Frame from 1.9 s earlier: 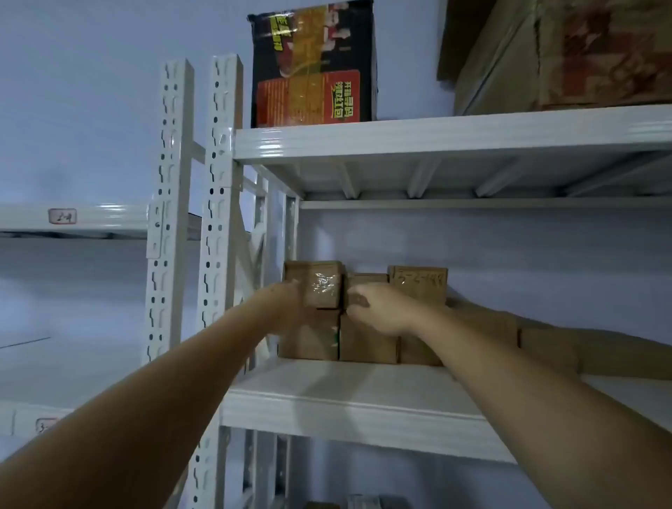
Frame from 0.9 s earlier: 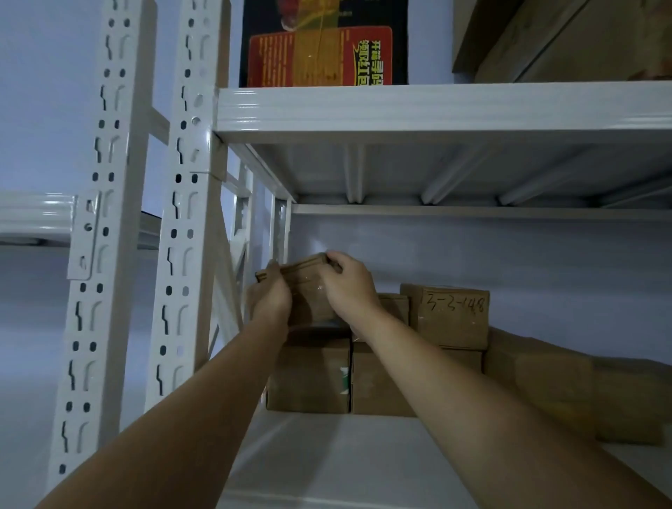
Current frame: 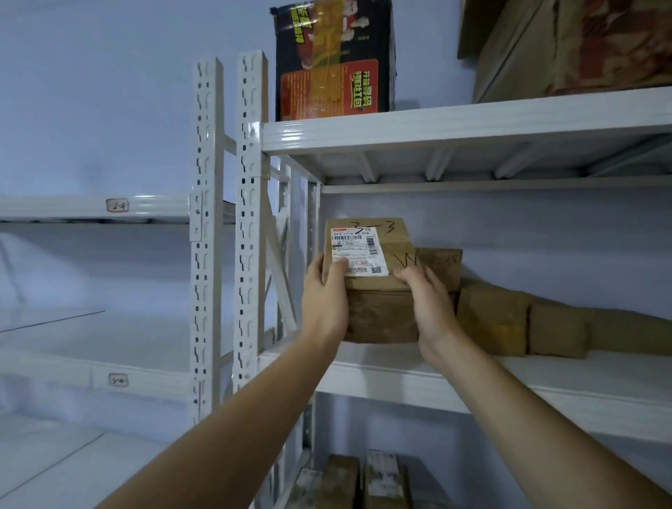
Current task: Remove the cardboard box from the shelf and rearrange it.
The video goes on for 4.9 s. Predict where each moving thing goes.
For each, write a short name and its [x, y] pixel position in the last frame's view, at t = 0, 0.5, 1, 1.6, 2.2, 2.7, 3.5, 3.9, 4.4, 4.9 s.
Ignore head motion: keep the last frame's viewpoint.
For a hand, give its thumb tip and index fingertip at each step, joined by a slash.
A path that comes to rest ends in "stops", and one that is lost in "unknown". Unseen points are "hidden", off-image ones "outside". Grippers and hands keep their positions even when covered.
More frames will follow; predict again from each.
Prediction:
taped cardboard box marked 3-3 with shipping label: [373, 281] [126, 347] outside outside [59, 318] [87, 312] [92, 305] stops
left hand: [343, 255]/[336, 249] [58, 320]/[85, 292] outside outside [39, 295]/[48, 306] [73, 289]/[80, 301] [59, 336]/[96, 323] [30, 424]/[106, 387] [193, 411]/[245, 380] [315, 360]/[341, 340]
right hand: [394, 268]/[387, 260] [174, 328]/[161, 330] outside [1, 302]/[16, 311] [54, 295]/[58, 310] [80, 287]/[89, 305] [63, 345]/[110, 327] [24, 448]/[111, 409] [199, 430]/[256, 394] [348, 379]/[375, 353]

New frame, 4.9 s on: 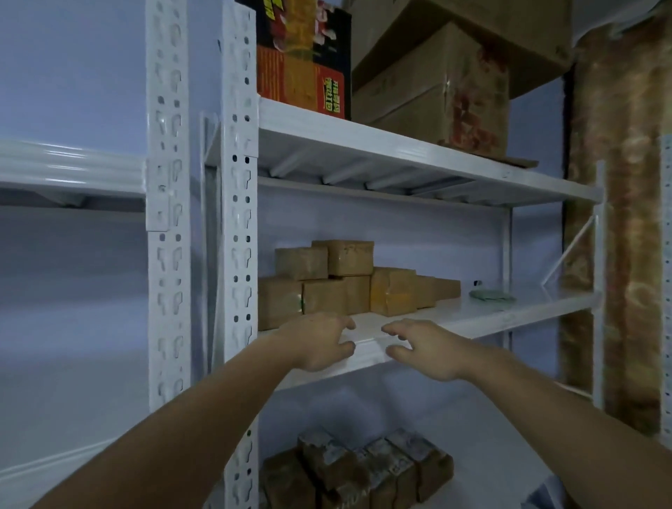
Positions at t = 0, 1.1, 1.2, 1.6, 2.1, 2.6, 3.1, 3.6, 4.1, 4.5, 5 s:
cardboard box marked 3-3-148: [346, 257] [346, 257] [351, 260] [349, 257] [375, 229] [370, 283] [304, 397] hidden outside outside outside
left hand: [356, 341]/[354, 321] [347, 228]/[348, 241] [344, 229]/[348, 239] [345, 232]/[335, 236] [380, 211]/[375, 207] [389, 271]/[383, 249] [359, 385]/[341, 333] unknown
right hand: [387, 347]/[384, 324] [368, 231]/[368, 236] [360, 232]/[361, 242] [359, 236]/[356, 243] [395, 216]/[386, 217] [397, 268]/[379, 263] [364, 366]/[331, 353] unknown

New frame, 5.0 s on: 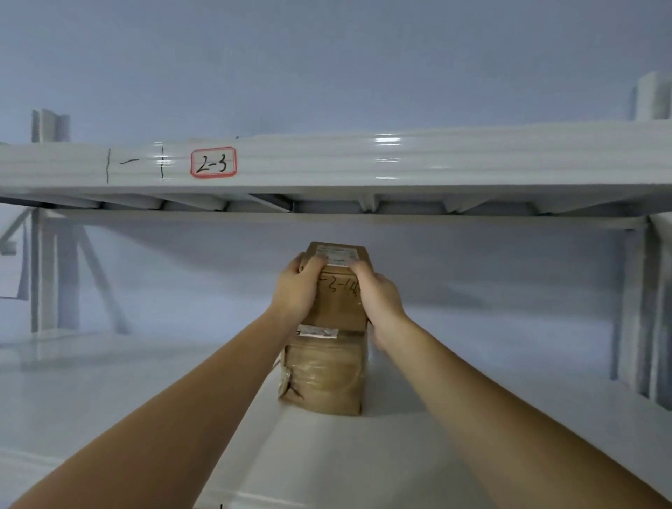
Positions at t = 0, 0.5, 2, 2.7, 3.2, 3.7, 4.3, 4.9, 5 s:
cardboard box marked 3-3-148: [336, 289] [338, 305] hidden hidden hidden hidden [323, 296] stops
left hand: [323, 254]/[331, 261] [312, 256]/[315, 273] unknown
right hand: [349, 260]/[344, 279] [353, 257]/[358, 287] unknown

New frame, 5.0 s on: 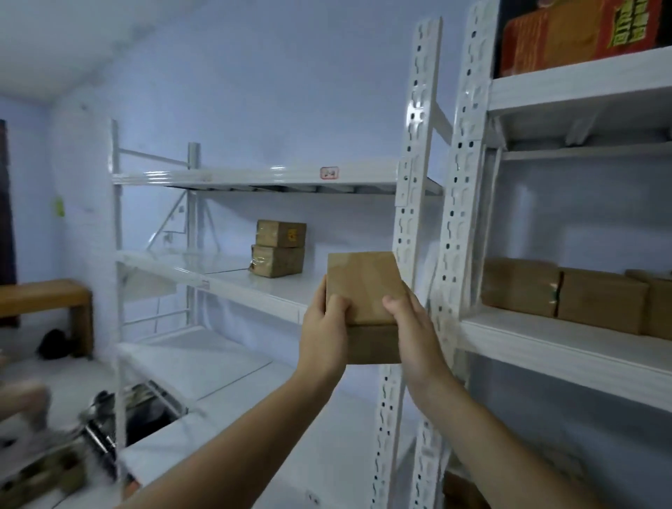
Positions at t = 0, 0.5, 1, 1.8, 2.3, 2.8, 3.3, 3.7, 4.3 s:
small plain cardboard box: [366, 307] [245, 290] [282, 264] [307, 274] [310, 272] [301, 266] stops
left hand: [340, 294]/[353, 272] [213, 276]/[232, 270] [260, 247]/[263, 248] [285, 250]/[286, 256] [290, 250]/[294, 246] [300, 260]/[307, 257] [329, 290]/[348, 282] [391, 364]/[416, 354] [625, 399]/[665, 375]
right hand: [382, 294]/[372, 274] [253, 276]/[240, 276] [284, 249]/[279, 255] [300, 253]/[308, 265] [290, 256]/[297, 264] [307, 264]/[323, 258] [326, 298]/[356, 284] [395, 382]/[450, 359] [663, 432]/outside

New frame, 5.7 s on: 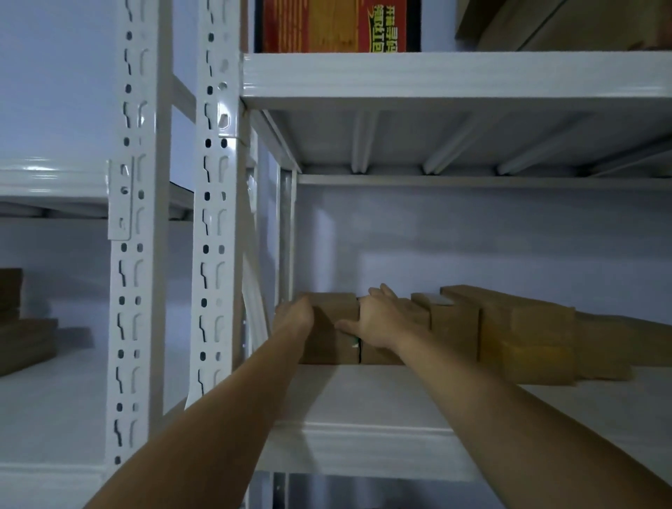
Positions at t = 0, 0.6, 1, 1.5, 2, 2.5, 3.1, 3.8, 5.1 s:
long cardboard box with green-striped tape: [329, 329] [347, 267] [396, 303] outside outside outside outside outside [6, 301]
left hand: [297, 296]/[294, 307] [320, 241]/[302, 245] [372, 276]/[360, 260] outside/[260, 442] unknown
right hand: [335, 320]/[361, 325] [378, 234]/[376, 240] [429, 285]/[422, 275] outside/[425, 431] unknown

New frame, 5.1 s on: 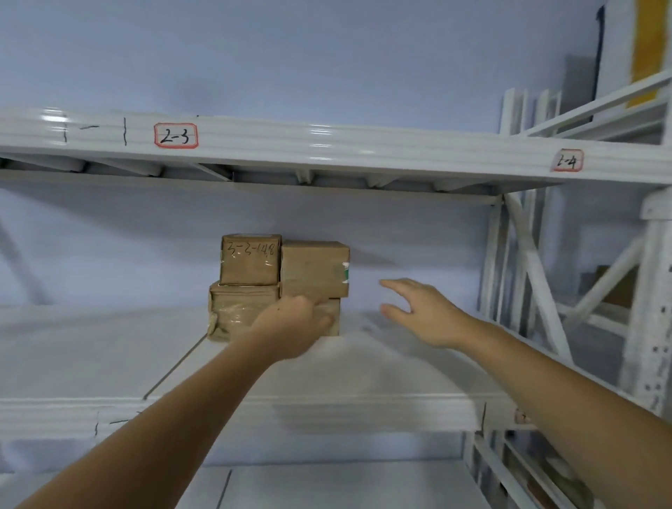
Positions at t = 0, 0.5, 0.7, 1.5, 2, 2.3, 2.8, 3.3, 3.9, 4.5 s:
left hand: [335, 313]/[328, 309] [646, 433]/[608, 389] outside outside outside outside outside/[632, 279] outside/[656, 283] outside outside
right hand: [383, 307]/[383, 282] outside outside outside outside outside outside outside outside outside

